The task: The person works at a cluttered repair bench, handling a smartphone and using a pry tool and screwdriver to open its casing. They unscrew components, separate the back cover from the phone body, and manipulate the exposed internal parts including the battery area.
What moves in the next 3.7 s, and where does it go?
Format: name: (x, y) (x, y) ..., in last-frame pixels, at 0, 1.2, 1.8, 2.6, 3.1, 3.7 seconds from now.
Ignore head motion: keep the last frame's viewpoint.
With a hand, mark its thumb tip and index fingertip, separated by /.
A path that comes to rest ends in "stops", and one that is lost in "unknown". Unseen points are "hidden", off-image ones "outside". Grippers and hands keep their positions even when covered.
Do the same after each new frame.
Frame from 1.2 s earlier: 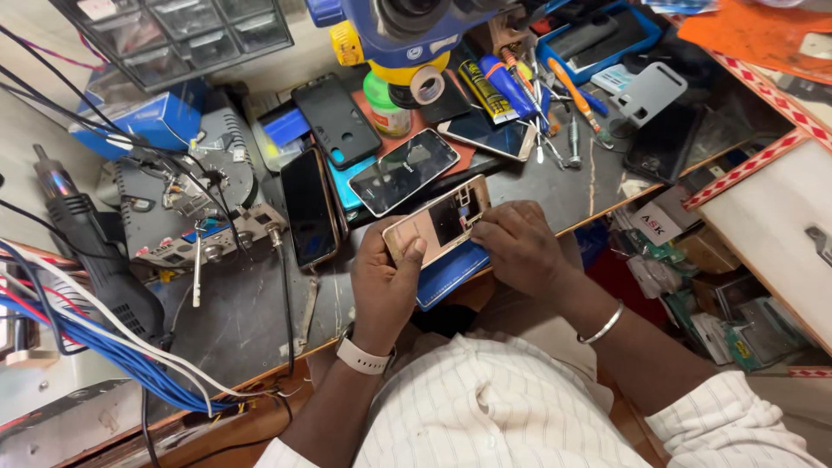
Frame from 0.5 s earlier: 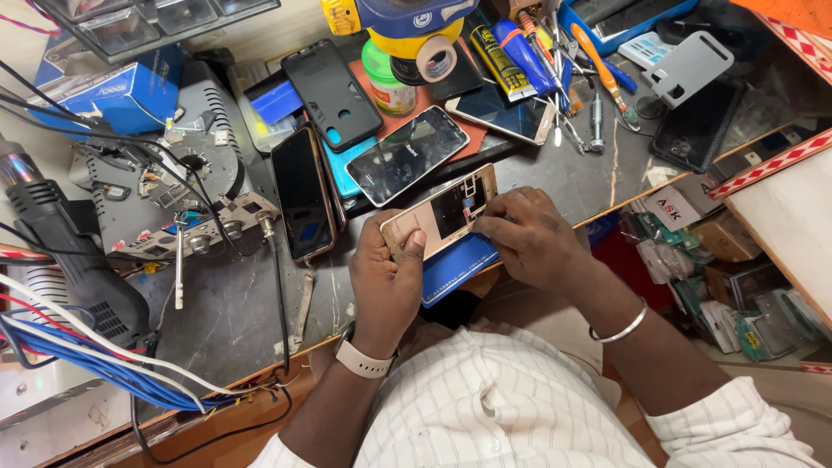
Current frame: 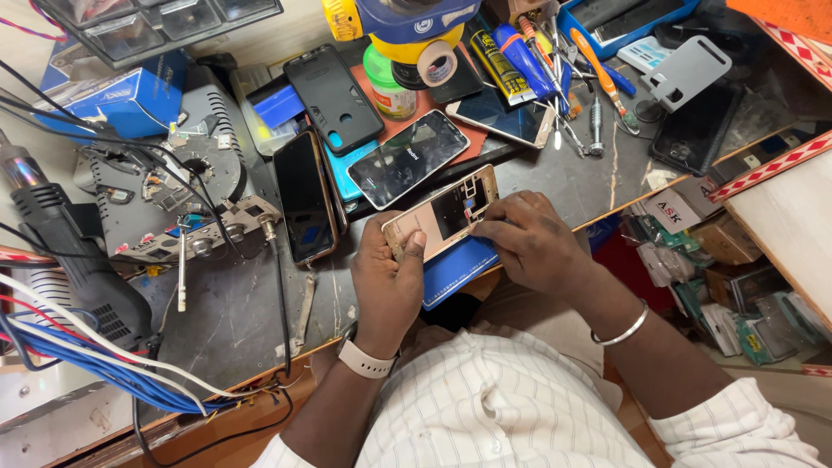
right hand: (491, 241)/(476, 232) (516, 192)/(524, 189) (479, 234)/(476, 227) (496, 240)/(474, 228) stops

